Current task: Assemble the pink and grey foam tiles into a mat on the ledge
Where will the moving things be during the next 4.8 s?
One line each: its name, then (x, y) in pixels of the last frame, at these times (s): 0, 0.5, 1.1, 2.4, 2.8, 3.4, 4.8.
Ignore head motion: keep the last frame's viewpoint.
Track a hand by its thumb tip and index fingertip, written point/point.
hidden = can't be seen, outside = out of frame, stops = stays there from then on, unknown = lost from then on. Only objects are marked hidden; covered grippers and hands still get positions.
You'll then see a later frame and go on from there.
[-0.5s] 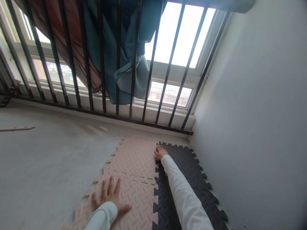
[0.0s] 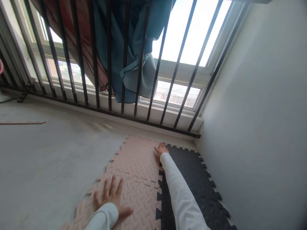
pink foam tile: (122, 204) (122, 204) (122, 204) (122, 204) (122, 204) (122, 204) (106, 216)
dark grey foam tile: (194, 211) (194, 211) (194, 211) (194, 211) (194, 211) (194, 211) outside
dark grey foam tile: (186, 167) (186, 167) (186, 167) (186, 167) (186, 167) (186, 167) (185, 174)
right hand: (155, 147)/(160, 143) (157, 148)/(160, 147) (153, 193)/(153, 183) outside/(160, 205) outside outside outside

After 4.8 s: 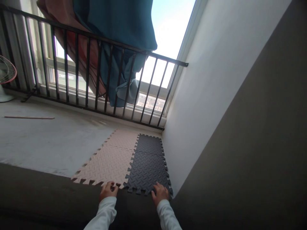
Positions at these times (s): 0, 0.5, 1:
pink foam tile: (106, 165) (100, 170) (99, 175)
dark grey foam tile: (148, 172) (145, 175) (145, 178)
left hand: (114, 185)/(114, 184) (109, 191)/(108, 188) (109, 199)/(109, 195)
right hand: (153, 191)/(152, 186) (151, 190)/(154, 179) (152, 191)/(157, 175)

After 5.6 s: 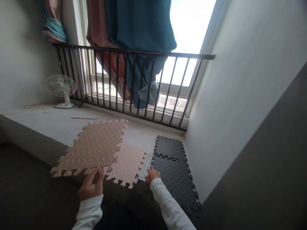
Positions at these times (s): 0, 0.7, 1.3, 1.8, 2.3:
pink foam tile: (95, 147) (121, 163) stops
dark grey foam tile: (174, 181) (169, 181) stops
left hand: (105, 170)/(103, 166) (125, 183)/(126, 178) (125, 182)/(123, 178) (125, 183)/(125, 178) (144, 191)/(148, 183)
right hand: (146, 178)/(147, 173) (177, 190)/(176, 180) stops

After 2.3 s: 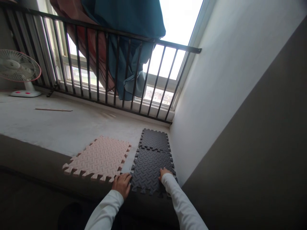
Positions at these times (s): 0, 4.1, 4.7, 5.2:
dark grey foam tile: (152, 169) (91, 156) (98, 156) (100, 156)
right hand: (160, 179)/(160, 169) (93, 170)/(96, 167) (115, 175)/(117, 170) (113, 179)/(115, 175)

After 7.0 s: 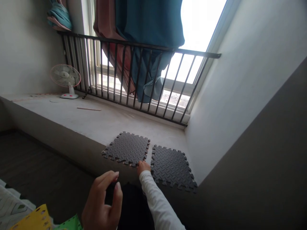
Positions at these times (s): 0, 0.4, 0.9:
left hand: (115, 188)/(116, 175) (122, 187)/(124, 178) (156, 189)/(156, 187)
right hand: (138, 168)/(138, 166) (137, 170)/(137, 165) (175, 190)/(176, 193)

